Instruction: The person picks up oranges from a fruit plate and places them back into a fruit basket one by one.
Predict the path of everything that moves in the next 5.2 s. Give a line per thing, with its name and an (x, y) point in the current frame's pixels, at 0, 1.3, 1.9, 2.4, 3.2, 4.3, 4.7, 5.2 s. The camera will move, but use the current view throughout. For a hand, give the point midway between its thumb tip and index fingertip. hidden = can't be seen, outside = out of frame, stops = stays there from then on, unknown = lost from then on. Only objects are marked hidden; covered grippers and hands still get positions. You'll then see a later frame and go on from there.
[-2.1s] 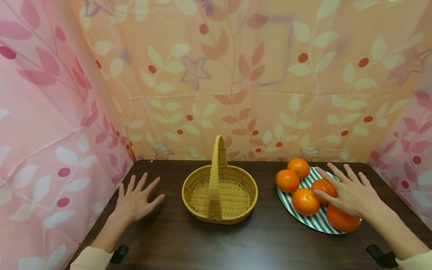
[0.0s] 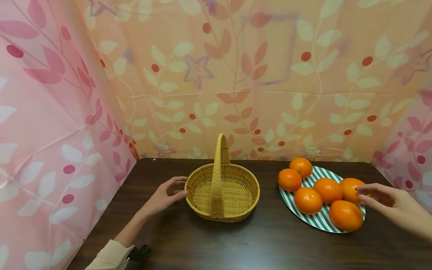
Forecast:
orange: (346, 215) (345, 216) (351, 210) (337, 187) (300, 173) (256, 174) (244, 173) (232, 180)
right hand: (360, 196) (351, 213) (355, 209) (342, 186) (304, 172) (258, 173) (245, 172) (233, 179)

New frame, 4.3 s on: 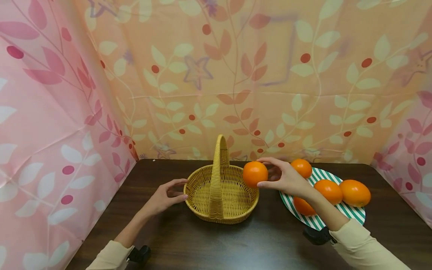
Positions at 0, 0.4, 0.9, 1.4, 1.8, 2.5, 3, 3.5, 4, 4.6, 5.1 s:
orange: (255, 175) (243, 174) (231, 181) (228, 191) (229, 194) (205, 191) stops
right hand: (257, 174) (245, 173) (232, 180) (227, 191) (227, 195) (261, 180) (292, 179) (311, 185) (313, 193) (312, 195) (306, 200)

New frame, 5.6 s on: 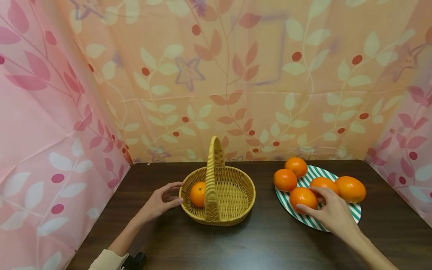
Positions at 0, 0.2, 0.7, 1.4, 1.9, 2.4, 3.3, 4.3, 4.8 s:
orange: (303, 200) (303, 199) (300, 193) (282, 181) (265, 180) (248, 187) (240, 194) (223, 184) (223, 184)
right hand: (303, 198) (304, 198) (302, 191) (286, 179) (269, 178) (252, 185) (246, 193) (299, 185) (323, 179)

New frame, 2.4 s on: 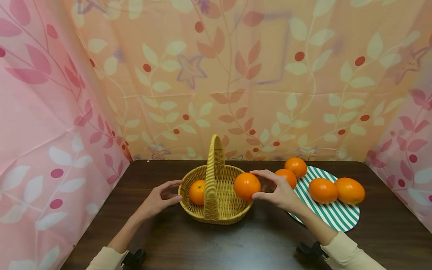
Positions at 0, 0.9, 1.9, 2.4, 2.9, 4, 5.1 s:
orange: (247, 186) (239, 193) (221, 182) stops
orange: (349, 191) (349, 191) (349, 191) (349, 191) (349, 191) (349, 191) (336, 168)
right hand: (252, 184) (245, 192) (298, 185) (323, 180) (358, 175) (352, 185) (342, 166)

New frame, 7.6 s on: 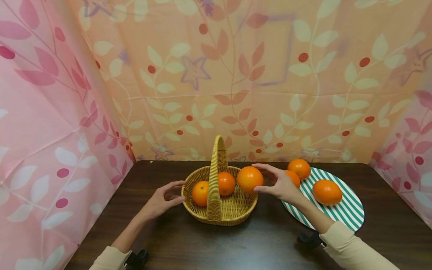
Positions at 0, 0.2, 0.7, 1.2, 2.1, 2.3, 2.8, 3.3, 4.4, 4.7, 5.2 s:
orange: (250, 180) (248, 182) (244, 187) (222, 203) stops
orange: (327, 192) (327, 192) (327, 192) (327, 192) (327, 192) (327, 192) (327, 192) (327, 192) (328, 187) (327, 183) (318, 173)
right hand: (254, 178) (251, 181) (246, 186) (257, 183) (314, 171) (323, 170) (333, 176) (333, 184) (331, 186) (331, 181) (322, 171)

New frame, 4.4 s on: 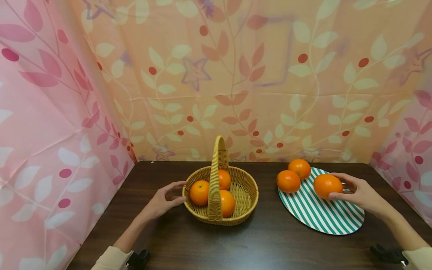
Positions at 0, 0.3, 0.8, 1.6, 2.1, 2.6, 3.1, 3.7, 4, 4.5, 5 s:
orange: (328, 187) (327, 182) (318, 173) (298, 169) (284, 167) (270, 168) (256, 174) (244, 182) (243, 186) (241, 191) (241, 191)
right hand: (332, 185) (331, 181) (322, 171) (301, 168) (287, 166) (273, 167) (257, 174) (245, 182) (244, 185) (265, 177) (294, 173)

